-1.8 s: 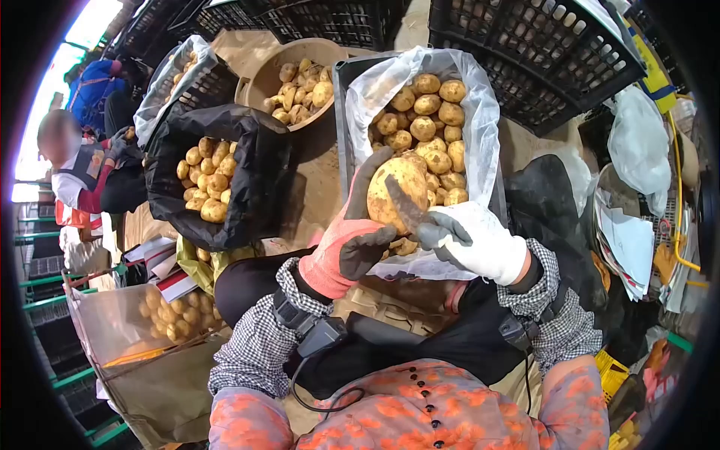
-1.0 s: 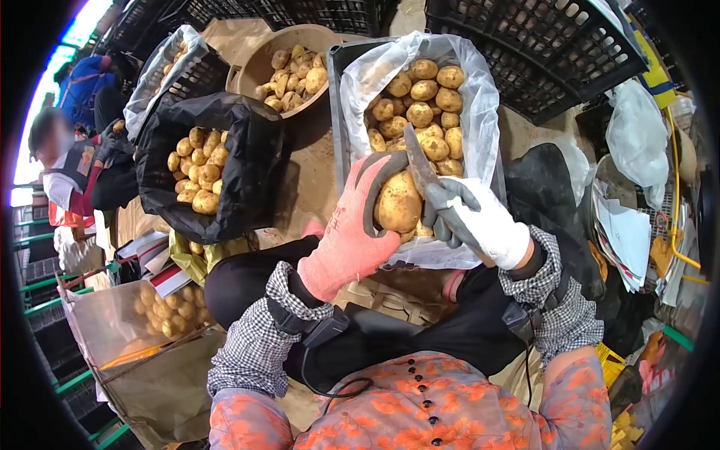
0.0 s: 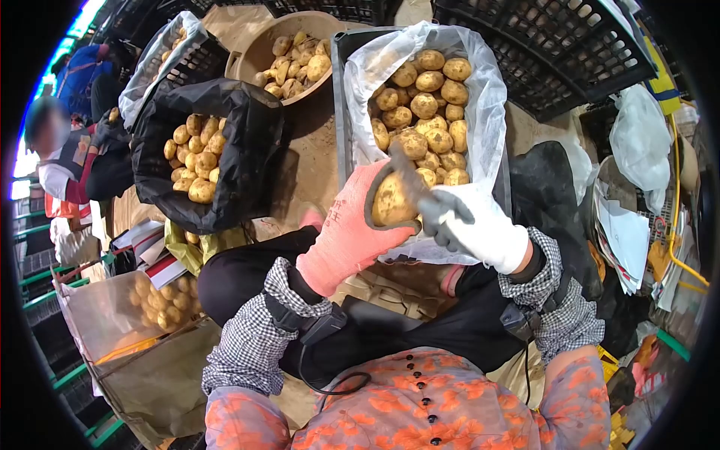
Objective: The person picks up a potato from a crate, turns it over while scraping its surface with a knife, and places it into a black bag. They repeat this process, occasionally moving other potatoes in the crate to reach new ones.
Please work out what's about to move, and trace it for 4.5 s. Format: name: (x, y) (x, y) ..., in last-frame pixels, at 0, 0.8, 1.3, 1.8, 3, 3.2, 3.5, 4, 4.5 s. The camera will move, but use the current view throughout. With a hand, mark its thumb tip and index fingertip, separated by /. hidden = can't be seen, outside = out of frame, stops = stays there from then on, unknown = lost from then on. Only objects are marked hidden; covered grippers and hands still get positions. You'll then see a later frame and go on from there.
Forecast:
knife with wooden handle: (423, 200) (422, 210) (431, 191) (421, 199) (561, 144) (550, 153) (517, 170) hidden hidden
yellow potato: hidden hidden hidden hidden hidden hidden hidden (379, 198) (369, 117)
left hand: (409, 230)/(400, 166) (406, 232)/(392, 162) (408, 235)/(389, 153) (398, 230)/(384, 159) (409, 211)/(413, 182) (409, 217)/(420, 205) (421, 205)/(420, 199) (380, 205)/(380, 153) (352, 99)/(352, 85)
right hand: (432, 220)/(425, 209) (427, 225)/(429, 215) (435, 206)/(427, 210) (428, 219)/(427, 212) (571, 132)/(536, 153) (570, 140)/(533, 148) (530, 153)/(499, 168) (452, 167)/(446, 156) (401, 167)/(393, 156)

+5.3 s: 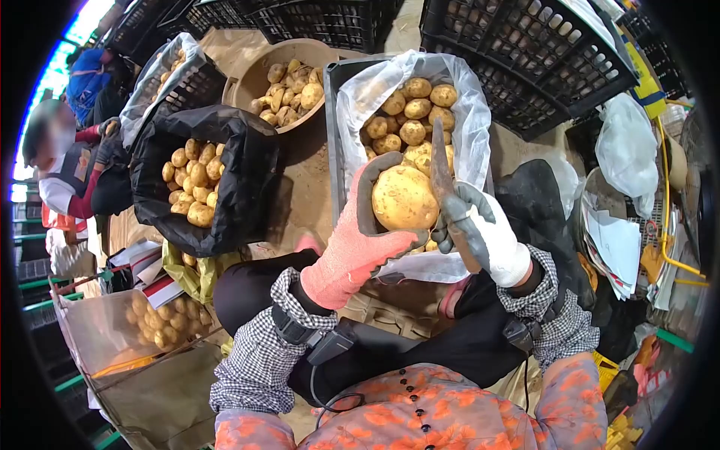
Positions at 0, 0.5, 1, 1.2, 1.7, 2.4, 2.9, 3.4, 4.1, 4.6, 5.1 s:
knife with wooden handle: (447, 197) (440, 202) (449, 194) (464, 189) (477, 179) (545, 150) (543, 155) (453, 186) (404, 206) (425, 198) (425, 193)
yellow potato: (405, 200) (399, 219) (402, 213) (391, 213) (243, 172) hidden hidden hidden hidden hidden hidden
large oval yellow potato: hidden hidden hidden hidden hidden hidden (424, 220) (391, 182) (365, 187) (385, 200) (380, 207)
left hand: (419, 241)/(398, 163) (400, 209)/(402, 181) (376, 198)/(406, 191) (360, 203)/(396, 188) (235, 170)/(253, 157) (420, 239)/(441, 222) (413, 231)/(418, 198) (391, 213)/(367, 146) (376, 219)/(347, 155) (370, 195)/(371, 162) (342, 186)/(380, 171)
right hand: (451, 201)/(441, 217) (445, 197)/(434, 220) (451, 191)/(440, 202) (462, 184)/(451, 196) (480, 156)/(462, 182) (546, 140)/(524, 143) (552, 143)/(528, 146) (452, 180)/(437, 195) (412, 222)/(412, 212) (431, 181)/(422, 212) (425, 186)/(419, 209)

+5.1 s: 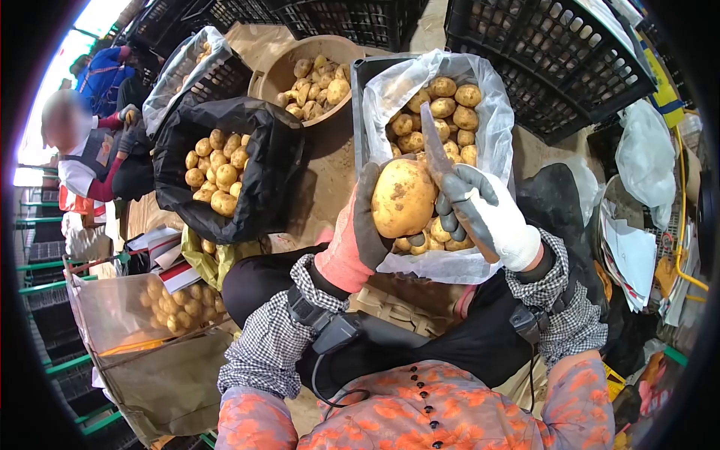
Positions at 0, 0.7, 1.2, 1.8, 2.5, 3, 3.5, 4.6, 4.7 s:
knife with wooden handle: (449, 186) (421, 216) (426, 199) (439, 191) (485, 164) (557, 150) (561, 159) (445, 185) (441, 184)
large oval yellow potato: (404, 198) (402, 196) (395, 196) (392, 204) (228, 169) hidden hidden hidden hidden
yellow potato: hidden hidden hidden hidden hidden (442, 229) (446, 189) (410, 190) (406, 191)
left hand: (369, 175)/(405, 163) (375, 180)/(391, 158) (370, 185)/(392, 169) (357, 175)/(406, 178) (216, 173)/(230, 156) (438, 240)/(455, 221) (436, 170)/(457, 179) (427, 224)/(405, 153) (426, 223)/(400, 152)
right hand: (449, 178)/(442, 202) (429, 230)/(429, 217) (432, 222)/(428, 216) (436, 196)/(428, 209) (482, 148)/(469, 170) (552, 150)/(539, 141) (572, 142)/(544, 148) (447, 183)/(434, 196) (441, 188)/(433, 195)

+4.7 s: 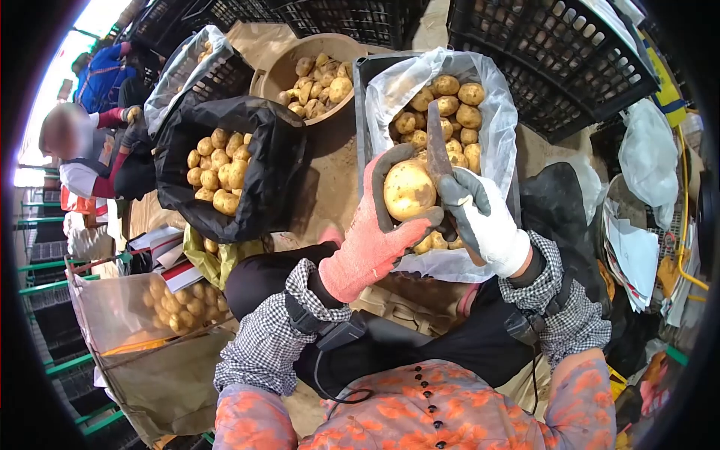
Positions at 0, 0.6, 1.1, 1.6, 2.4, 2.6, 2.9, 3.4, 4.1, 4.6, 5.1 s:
knife with wooden handle: (446, 183) (435, 195) (460, 184) (441, 186) (435, 200) (424, 203) (501, 157) (559, 155) (566, 153) (557, 154) (477, 188)
yellow potato: (409, 190) (412, 193) (422, 178) (409, 190) (402, 204) (390, 205) (236, 157) hidden hidden hidden hidden
left hand: (430, 223)/(403, 151) (422, 226)/(406, 159) (432, 221)/(408, 143) (429, 224)/(400, 148) (400, 213)/(402, 182) (395, 192)/(403, 180) (228, 155)/(239, 142) (418, 244)/(431, 225) (423, 245)/(427, 235) (425, 249)/(426, 224) (368, 164)/(413, 163)
right hand: (445, 188)/(437, 194) (438, 201)/(430, 215) (462, 181)/(451, 197) (451, 186)/(441, 201) (434, 196)/(425, 214) (425, 199)/(419, 221) (507, 130)/(485, 155) (563, 141)/(545, 142) (580, 134)/(549, 154) (572, 128)/(544, 146) (480, 181)/(466, 190)

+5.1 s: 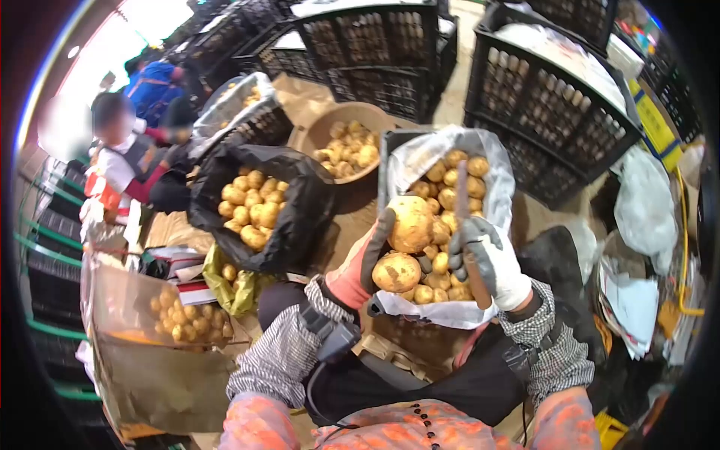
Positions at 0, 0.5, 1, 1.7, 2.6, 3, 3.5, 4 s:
knife with wooden handle: (465, 234) (457, 227) (438, 250) (459, 234) (444, 247) stops
yellow potato: (408, 224) (424, 227) (422, 232) (428, 236) (422, 247) (419, 247) (416, 242) (421, 246)
yellow potato: (396, 272) (412, 279) (418, 281) (415, 289) (411, 289) (408, 288) (413, 284) (417, 286)
left hand: (387, 210)/(419, 215) (411, 227)/(425, 219) (411, 228)/(422, 218) (433, 256)/(424, 222) (422, 271)/(424, 222) stops
right hand: (466, 228)/(457, 237) (456, 221)/(446, 238) (443, 253)/(447, 250) (460, 219)/(455, 246) (447, 256)/(442, 248) (443, 250)/(436, 260) (435, 247)/(430, 258) (442, 250)/(432, 257)

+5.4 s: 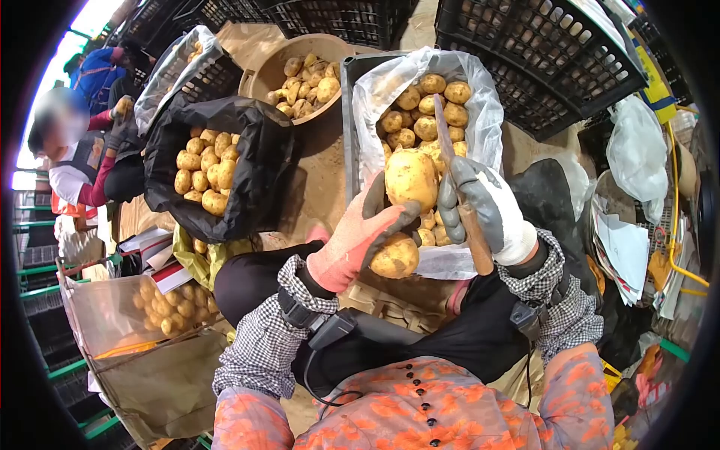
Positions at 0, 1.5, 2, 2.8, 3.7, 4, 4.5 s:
knife with wooden handle: (456, 186) (442, 186) (436, 191) (472, 210) (585, 140) (580, 146) (493, 181)
yellow potato: (393, 255) (406, 176) (397, 199) (92, 399) hidden hidden hidden
yellow potato: hidden hidden hidden hidden hidden (422, 210) (420, 182)
left hand: (410, 206)/(406, 170) (401, 199)/(398, 145) (404, 230)/(392, 167) (98, 403)/(87, 382) (424, 220)/(435, 198) (422, 220)/(430, 195) (416, 217)/(407, 143)
right hand: (458, 169)/(448, 196) (440, 185)/(427, 198) (443, 194)/(430, 198) (468, 149)/(461, 163) (601, 116)/(578, 117) (594, 121)/(571, 124) (493, 152)/(476, 163)

